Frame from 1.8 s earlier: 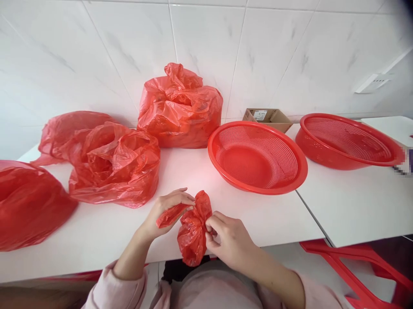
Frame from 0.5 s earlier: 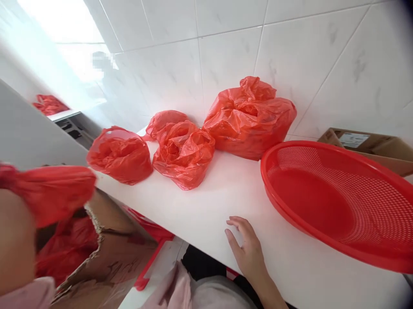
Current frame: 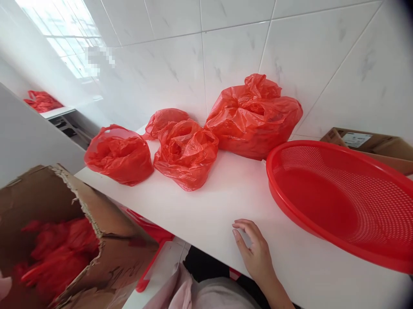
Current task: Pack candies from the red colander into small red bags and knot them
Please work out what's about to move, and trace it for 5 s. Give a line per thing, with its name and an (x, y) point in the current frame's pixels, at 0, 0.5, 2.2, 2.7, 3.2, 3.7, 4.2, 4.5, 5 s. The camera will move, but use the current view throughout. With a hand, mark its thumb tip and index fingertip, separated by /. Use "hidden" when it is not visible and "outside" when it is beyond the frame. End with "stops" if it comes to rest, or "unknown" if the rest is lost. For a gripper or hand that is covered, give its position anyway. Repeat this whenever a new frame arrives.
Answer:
red colander: outside outside hidden hidden (377, 202) stops
large open red bag of bags: (186, 154) (186, 154) (186, 154) (186, 154) (187, 151) (187, 147) (190, 166) (190, 169) (196, 171)
right hand: (237, 230)/(232, 228) outside unknown

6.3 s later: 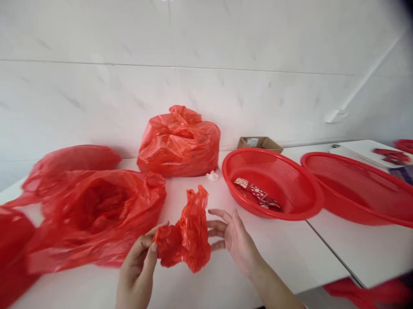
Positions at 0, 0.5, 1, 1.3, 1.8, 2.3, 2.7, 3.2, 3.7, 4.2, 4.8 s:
small red plastic bag: (188, 235) (261, 245) (268, 266) (248, 253) (260, 248) (234, 246) (260, 265) (262, 273) (257, 266) (247, 247) (247, 240)
dark red candy packet: (272, 203) (272, 203) (272, 203) (272, 203) (272, 203) (272, 203) (276, 200) (281, 194) (252, 240) (244, 227) (244, 227)
red candy packet with white dots: (257, 192) (257, 192) (257, 192) (257, 192) (257, 192) (257, 192) (257, 192) (257, 192) (257, 192) (260, 187) (230, 250)
left hand: (158, 241)/(157, 253) (192, 227)/(193, 234) (239, 244)/(238, 239) (213, 224)/(211, 232) (226, 245)/(226, 240) (191, 234)/(197, 232) (223, 231)/(226, 214) (219, 234)/(219, 211) (215, 243)/(214, 209) (214, 240)/(210, 204) (214, 237)/(209, 202)
right hand: (225, 209)/(205, 214) (310, 245)/(302, 244) (289, 261)/(283, 248) (296, 253)/(288, 246) (262, 264)/(246, 258) (270, 266)/(259, 241) (274, 203)/(267, 194) (270, 191)/(265, 191) (247, 226)/(240, 233) (258, 187)/(256, 179) (239, 181)/(236, 182)

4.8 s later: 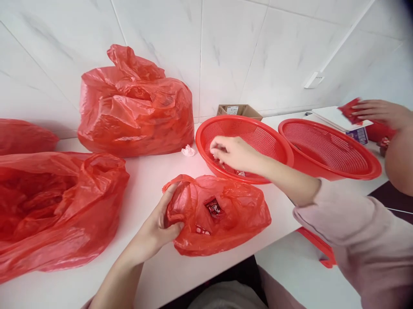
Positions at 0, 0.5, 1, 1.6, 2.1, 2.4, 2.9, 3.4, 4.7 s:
small red plastic bag: (219, 216) (217, 218) (216, 219) (216, 218) (218, 217) (215, 215) (215, 216) (213, 220) (211, 239)
white and orange candy packet: (216, 155) (223, 148) (200, 230) (200, 230) (200, 230) (200, 230) (200, 230) (200, 230) hidden
red and gold candy packet: hidden hidden hidden (220, 155) (212, 176) (202, 207) (202, 207) (202, 207) hidden
red and white candy packet: (241, 173) (241, 173) (241, 173) (241, 173) (241, 173) (241, 173) (238, 156) (218, 196) hidden
left hand: (183, 220)/(177, 183) (182, 218)/(176, 182) (180, 216)/(173, 180) (180, 216)/(174, 180) (180, 213)/(171, 178) (182, 216)/(175, 179) (180, 219)/(175, 182) (180, 219)/(175, 182) (125, 272)/(134, 258)
right hand: (213, 155)/(210, 156) (221, 151)/(218, 150) (212, 168)/(206, 173) (219, 162)/(218, 154) (217, 184)/(209, 174) (226, 173)/(220, 162) (235, 163)/(237, 157) (228, 194)/(217, 194) (258, 185)/(265, 179)

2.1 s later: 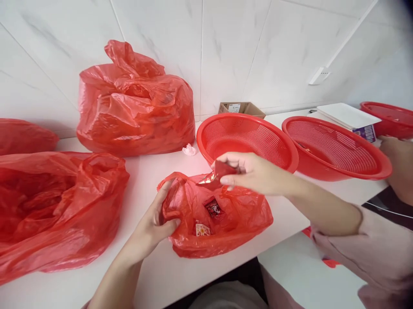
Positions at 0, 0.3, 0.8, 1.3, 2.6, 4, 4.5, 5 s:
small red plastic bag: (219, 219) (217, 217) (217, 218) (215, 222) (213, 243) (209, 297) (133, 286) hidden
red and gold candy packet: (214, 176) (204, 209) (204, 209) (204, 209) hidden hidden hidden hidden
red and white candy packet: (243, 172) (243, 172) (240, 155) (220, 198) hidden hidden hidden hidden
left hand: (180, 214)/(172, 178) (182, 217)/(175, 179) (180, 221)/(176, 181) (180, 220)/(175, 182) (118, 286)/(129, 267) unknown
right hand: (219, 185)/(211, 174) (228, 172)/(222, 161) (238, 162)/(239, 156) (231, 195)/(219, 195) (261, 186)/(269, 179) (277, 137)/(252, 142) (259, 183)/(270, 190) unknown

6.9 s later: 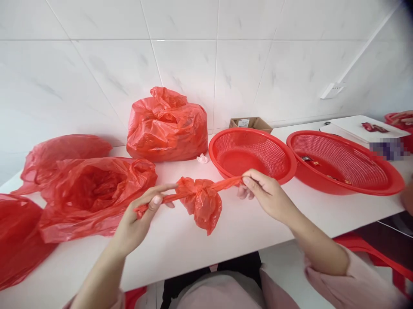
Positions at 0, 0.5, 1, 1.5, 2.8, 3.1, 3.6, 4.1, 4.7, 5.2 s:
small red plastic bag: (203, 203) (196, 225) (208, 226) (213, 221) (217, 224) (219, 225) (214, 234) (207, 211) (204, 227) (204, 234)
left hand: (162, 200)/(176, 193) (182, 213)/(188, 201) (189, 229)/(200, 215) (192, 227)/(204, 217) (179, 228)/(177, 247) (179, 225)/(189, 242) (217, 209)/(218, 219) (208, 208)/(208, 207) (201, 205)/(203, 205) (203, 213)/(207, 209)
right hand: (242, 182)/(242, 191) (223, 193)/(221, 193) (223, 196)/(218, 196) (230, 200)/(226, 200) (251, 193)/(253, 207) (246, 193)/(248, 209) (205, 194)/(207, 197) (220, 213)/(223, 214) (208, 206)/(204, 202) (206, 215)/(207, 214)

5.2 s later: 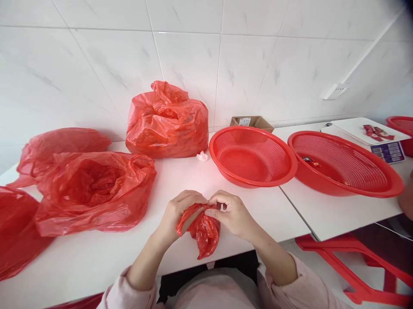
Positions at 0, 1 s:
left hand: (204, 209)/(208, 205) (192, 209)/(199, 208)
right hand: (206, 211)/(207, 210) (216, 213)/(212, 216)

